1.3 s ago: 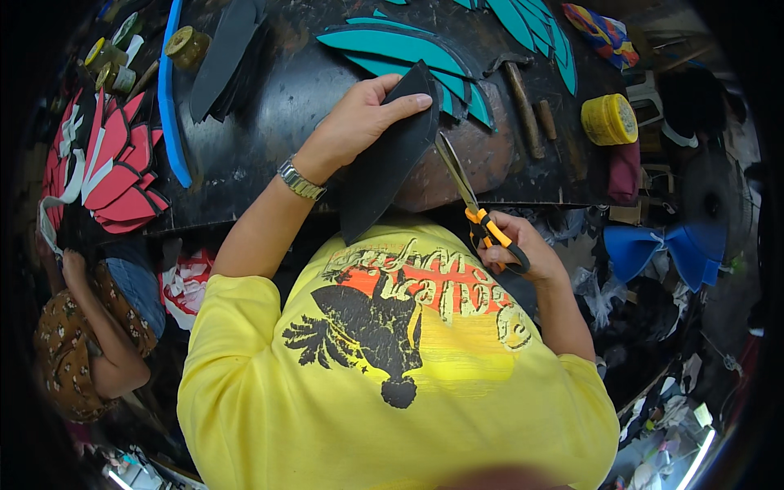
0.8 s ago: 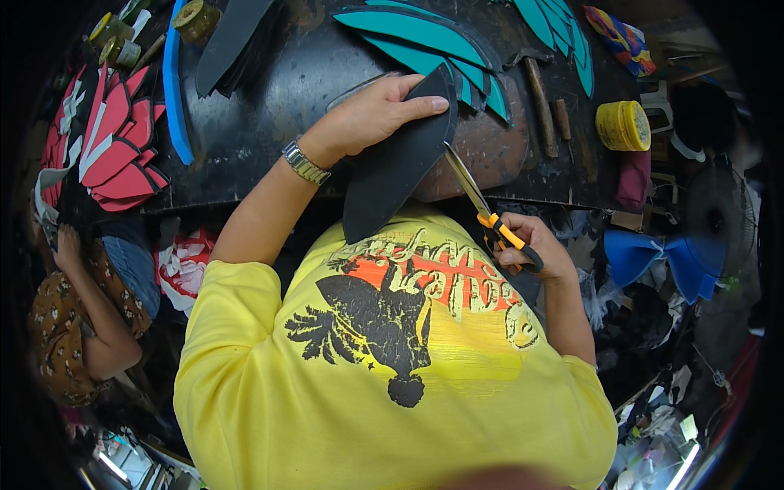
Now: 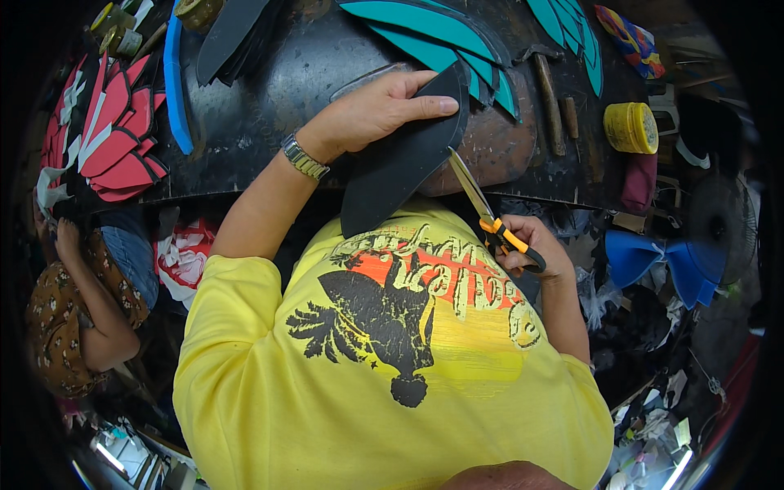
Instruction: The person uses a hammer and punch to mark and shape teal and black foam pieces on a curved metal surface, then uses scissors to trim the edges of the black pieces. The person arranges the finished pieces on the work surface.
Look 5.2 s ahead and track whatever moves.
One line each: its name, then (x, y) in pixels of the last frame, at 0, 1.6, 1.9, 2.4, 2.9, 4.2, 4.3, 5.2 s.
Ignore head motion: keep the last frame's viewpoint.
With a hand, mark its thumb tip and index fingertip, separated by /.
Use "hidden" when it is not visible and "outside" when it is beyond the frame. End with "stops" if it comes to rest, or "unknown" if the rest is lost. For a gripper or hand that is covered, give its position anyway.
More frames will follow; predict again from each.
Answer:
orange and black scissors: (492, 225) (515, 156) (489, 137) (485, 149) (481, 118) (502, 222) stops
teal and black foam leaf: (407, 149) hidden hidden hidden hidden (305, 91) stops
teal and black foam leaf: (424, 24) (436, 32) (440, 30) (434, 26) (437, 14) (409, 144) (408, 144) (414, 137)
left hand: (453, 103)/(458, 105) (414, 41)/(414, 2) (444, 35)/(449, 21) (466, 20)/(462, 13) (459, 14)/(464, 3) (464, 116)/(471, 104) (464, 117)/(471, 105) (462, 110)/(471, 94)
right hand: (505, 263)/(489, 237) (523, 191)/(507, 202) (509, 151)/(485, 172) (501, 172)/(485, 188) (500, 129)/(478, 152) (515, 262)/(503, 239) (516, 263)/(503, 240) (511, 255)/(494, 231)

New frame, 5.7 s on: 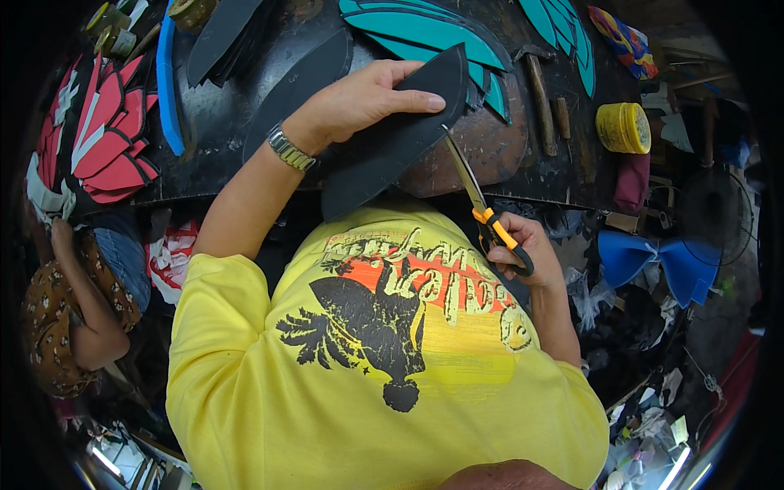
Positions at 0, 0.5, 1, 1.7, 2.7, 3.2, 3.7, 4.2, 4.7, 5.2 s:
orange and black scissors: (484, 214) (499, 169) (481, 150) (478, 160) (490, 195) (505, 206) (504, 204) (501, 201) (499, 203) (505, 188)
teal and black foam leaf: (394, 135) (299, 81) (292, 81) (292, 81) (292, 81) (292, 81) (292, 81) (292, 81) (292, 81) hidden
teal and black foam leaf: (419, 32) (419, 32) (436, 37) (462, 31) (429, 105) (423, 115) (421, 118) (418, 119) (417, 121) (308, 80)
left hand: (440, 106)/(447, 91) (327, 43)/(320, 0) (444, 58)/(454, 22) (468, 23)/(465, 13) (453, 94)/(451, 82) (452, 107)/(457, 91) (451, 108)/(460, 85) (446, 107)/(455, 83) (445, 108)/(454, 81) (334, 62)/(327, 19)
right hand: (486, 252)/(496, 241) (496, 202)/(497, 207) (497, 176)/(480, 189) (489, 185)/(475, 200) (505, 234)/(480, 213) (514, 246)/(500, 223) (506, 245)/(507, 227) (499, 240)/(507, 225) (499, 240)/(508, 228) (501, 223)/(501, 218)

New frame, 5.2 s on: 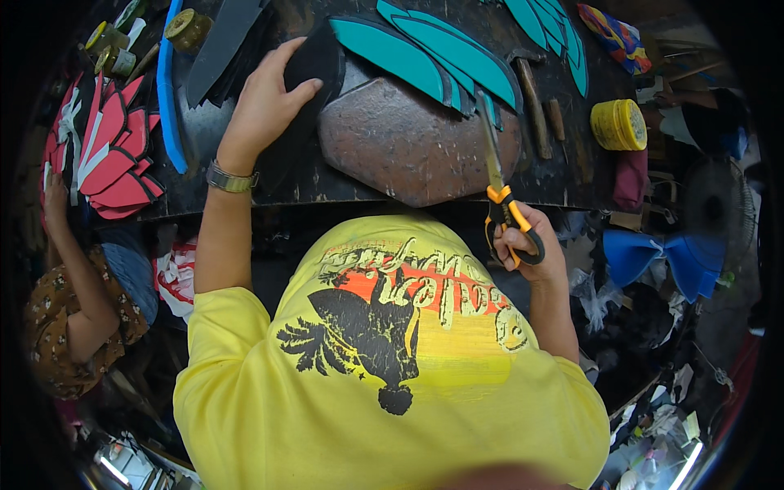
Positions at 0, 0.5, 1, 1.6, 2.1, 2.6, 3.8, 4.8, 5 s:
orange and black scissors: (500, 194) (476, 151) (473, 152) (475, 231) (490, 200) (491, 219) (493, 234) stops
teal and black foam leaf: (301, 98) hidden hidden (290, 113) stops
teal and black foam leaf: (458, 56) (468, 60) (491, 12) (470, 112) (476, 21) (421, 137) (412, 148) stops
teal and black foam leaf: (443, 27) (472, 23) (501, 21) (461, 131) (497, 128) stops
left hand: (326, 79)/(318, 36) (458, 75)/(470, 39) (474, 1)/outside (452, 113)/(456, 85) (476, 22)/(469, 13) (454, 117)/(453, 107) (436, 134)/(451, 104) stops
right hand: (497, 228)/(498, 223) (492, 174)/(477, 181) (492, 169)/(474, 184) (480, 258)/(480, 248) (502, 222)/(492, 237) (500, 255)/(480, 234) (499, 271)/(495, 250) (506, 270)/(478, 239) (504, 271)/(480, 241)

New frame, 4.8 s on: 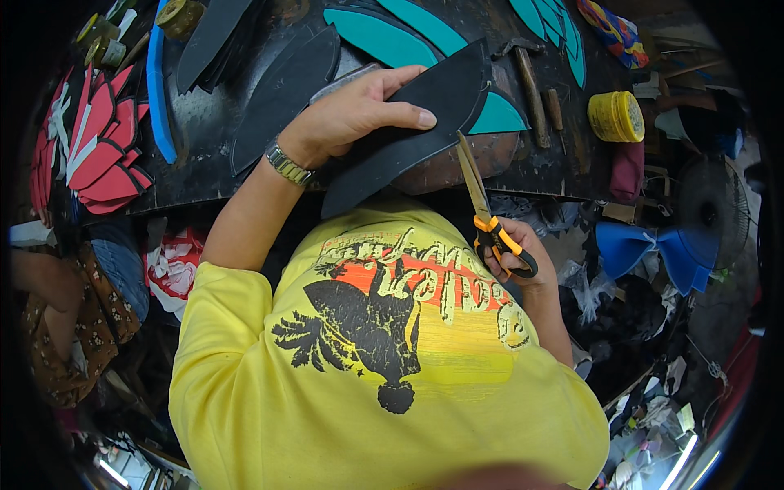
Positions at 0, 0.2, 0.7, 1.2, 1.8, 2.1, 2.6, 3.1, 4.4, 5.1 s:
orange and black scissors: (486, 224) (485, 224) (479, 208) (519, 179) (510, 210) (503, 202) (500, 214) (503, 211) (497, 223) (481, 193)
teal and black foam leaf: (410, 130) (408, 130) (392, 127) (333, 104) (266, 84) stops
teal and black foam leaf: (494, 115) (494, 115) (494, 115) (494, 115) (491, 59) (448, 102) (417, 133) (414, 134) (416, 136) (389, 129)
left hand: (435, 120)/(450, 90) (433, 119)/(448, 85) (415, 114)/(419, 78) (354, 68)/(353, 15) (471, 64)/(472, 49) (471, 88)/(468, 75) (457, 115)/(465, 77) (455, 115)/(465, 82) (450, 123)/(466, 80) (414, 109)/(423, 65)
right hand: (505, 259)/(475, 228) (503, 261)/(477, 230) (475, 251)/(491, 241) (503, 213)/(517, 210) (507, 246)/(498, 221) (503, 246)/(490, 221) (501, 254)/(498, 237) (503, 251)/(502, 234) (518, 260)/(487, 235) (475, 239)/(493, 232)

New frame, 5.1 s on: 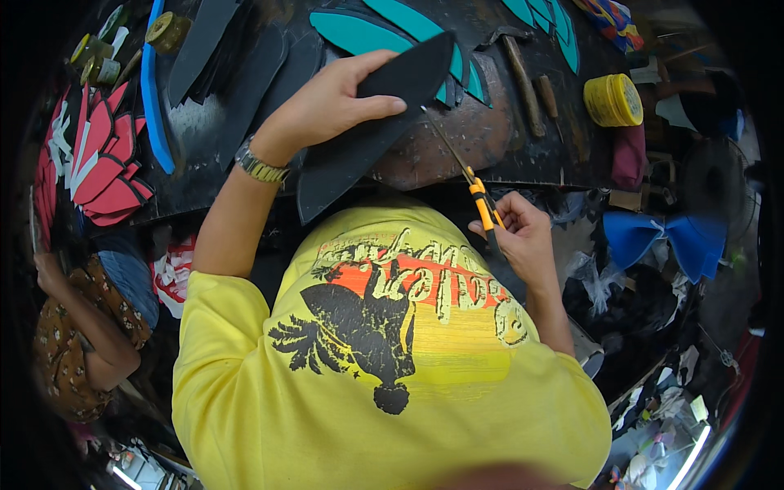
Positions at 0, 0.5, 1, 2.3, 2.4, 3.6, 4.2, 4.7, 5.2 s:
orange and black scissors: (477, 186) (485, 153) (463, 152) (492, 204) (493, 205) (485, 196) (493, 170) (465, 157) (460, 156)
teal and black foam leaf: (371, 126) hidden hidden (244, 94) (244, 94) (244, 94) hidden hidden hidden
teal and black foam leaf: (365, 36) (365, 36) (381, 48) (388, 128) (388, 128) (398, 120) (264, 58) hidden hidden
teal and black foam leaf: (413, 22) (413, 22) (413, 22) (413, 22) (413, 22) (413, 22) (413, 22) (430, 36) outside
left hand: (399, 105)/(407, 61) (380, 42)/(384, 2) (394, 57)/(405, 41) (431, 105)/(439, 81) (431, 106)/(440, 83) (435, 100)/(442, 80) (290, 30)/outside (438, 60)/(446, 24) outside
right hand: (473, 233)/(491, 225) (489, 185)/(484, 195) (478, 173)/(465, 191) (501, 246)/(495, 226) (503, 246)/(498, 227) (499, 234)/(484, 210) (494, 201)/(490, 198) (482, 176)/(470, 197) (478, 174)/(466, 195)

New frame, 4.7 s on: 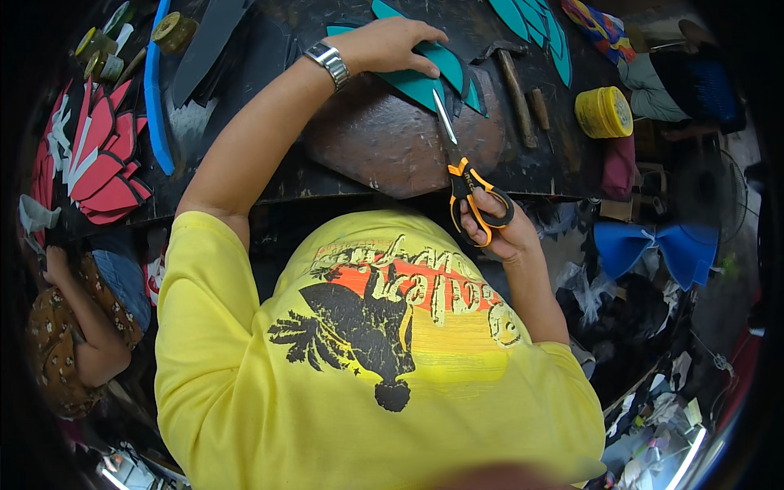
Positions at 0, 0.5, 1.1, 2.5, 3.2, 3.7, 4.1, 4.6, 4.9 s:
orange and black scissors: (458, 168) (454, 166) (470, 207) (476, 215) (491, 179) (473, 162) (470, 162) (472, 204) (474, 212)
teal and black foam leaf: (429, 49) (455, 9) (390, 129) (382, 139) (286, 79) (293, 78) (299, 78) (306, 77) (306, 77)
teal and black foam leaf: (402, 78) (402, 78) (402, 78) (402, 78) (402, 78) (398, 66) (354, 41) (386, 128) (383, 134)
left hand: (435, 73)/(444, 38) outside (425, 92)/(425, 91) (424, 109)/(428, 103) (300, 53)/(278, 10) (402, 82)/(418, 50) outside (421, 107)/(423, 93) (420, 118)/(426, 91)
right hand: (475, 186)/(463, 206) (471, 184)/(459, 204) (480, 245)/(463, 223) (491, 248)/(478, 232) (482, 213)/(492, 209) (496, 180)/(476, 201) (489, 179)/(468, 198) (487, 240)/(468, 225) (486, 246)/(474, 232)

